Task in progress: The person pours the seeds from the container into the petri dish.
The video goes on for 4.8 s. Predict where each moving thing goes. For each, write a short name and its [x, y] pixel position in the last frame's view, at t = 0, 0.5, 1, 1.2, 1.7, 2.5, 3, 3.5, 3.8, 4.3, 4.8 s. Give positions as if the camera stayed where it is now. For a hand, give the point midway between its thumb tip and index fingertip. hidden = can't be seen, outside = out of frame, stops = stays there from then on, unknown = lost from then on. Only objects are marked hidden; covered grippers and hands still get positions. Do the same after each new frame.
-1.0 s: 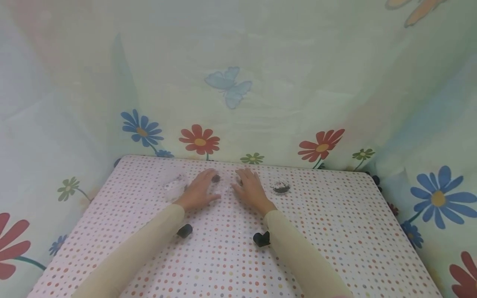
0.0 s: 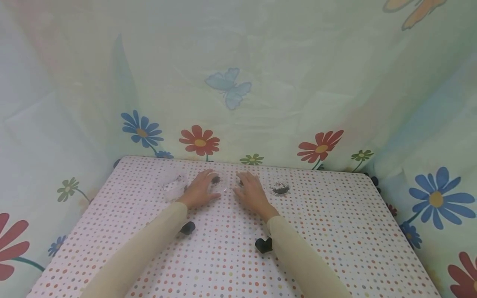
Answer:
right hand: [246, 181] [247, 183] [248, 184] [249, 185] [250, 187] [252, 189] [253, 191] [254, 195] [254, 198] [254, 204] [253, 208]

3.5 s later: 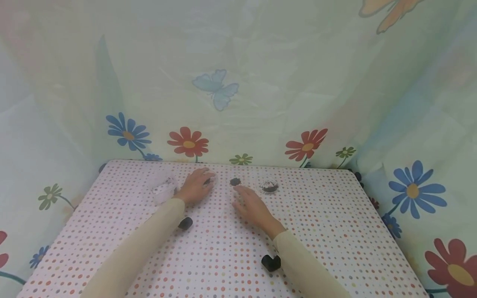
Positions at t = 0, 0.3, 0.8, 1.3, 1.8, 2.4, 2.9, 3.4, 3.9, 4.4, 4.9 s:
right hand: [244, 194] [245, 198] [245, 204] [244, 207] [242, 212] [239, 219] [240, 219] [239, 218] [240, 217] [241, 215] [242, 212]

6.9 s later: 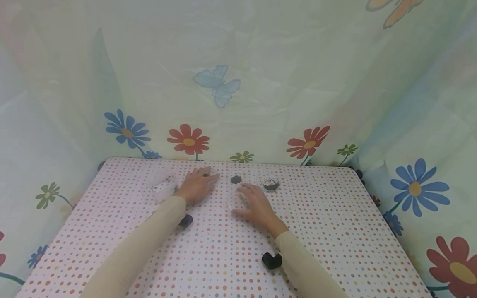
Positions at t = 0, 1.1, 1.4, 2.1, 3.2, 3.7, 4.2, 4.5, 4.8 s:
clear petri dish lid: [241, 199] [240, 195] [240, 194] [240, 191] [239, 187] [239, 186] stops
right hand: [245, 200] [246, 196] [246, 194] [246, 192] [246, 189] [246, 187] stops

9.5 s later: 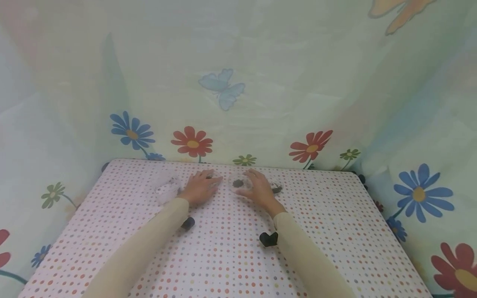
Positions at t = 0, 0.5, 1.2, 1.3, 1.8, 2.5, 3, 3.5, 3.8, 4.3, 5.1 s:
right hand: [251, 182] [253, 182] [260, 186] [261, 187] [266, 189] [272, 196] [277, 201] [277, 204] [278, 207] [280, 211] [279, 217]

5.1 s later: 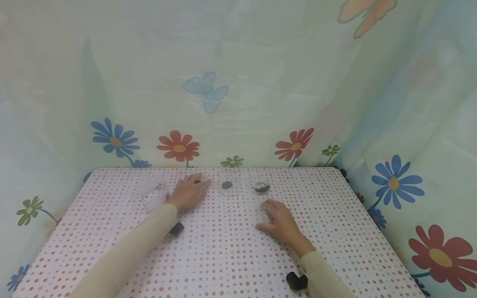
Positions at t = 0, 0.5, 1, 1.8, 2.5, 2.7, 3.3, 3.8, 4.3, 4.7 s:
clear round plastic lid: [265, 214] [266, 215] [266, 213] [266, 207] [265, 201] [264, 199] [263, 197] stops
right hand: [269, 215] [270, 215] [270, 213] [271, 206] [270, 201] [270, 201] [268, 198] stops

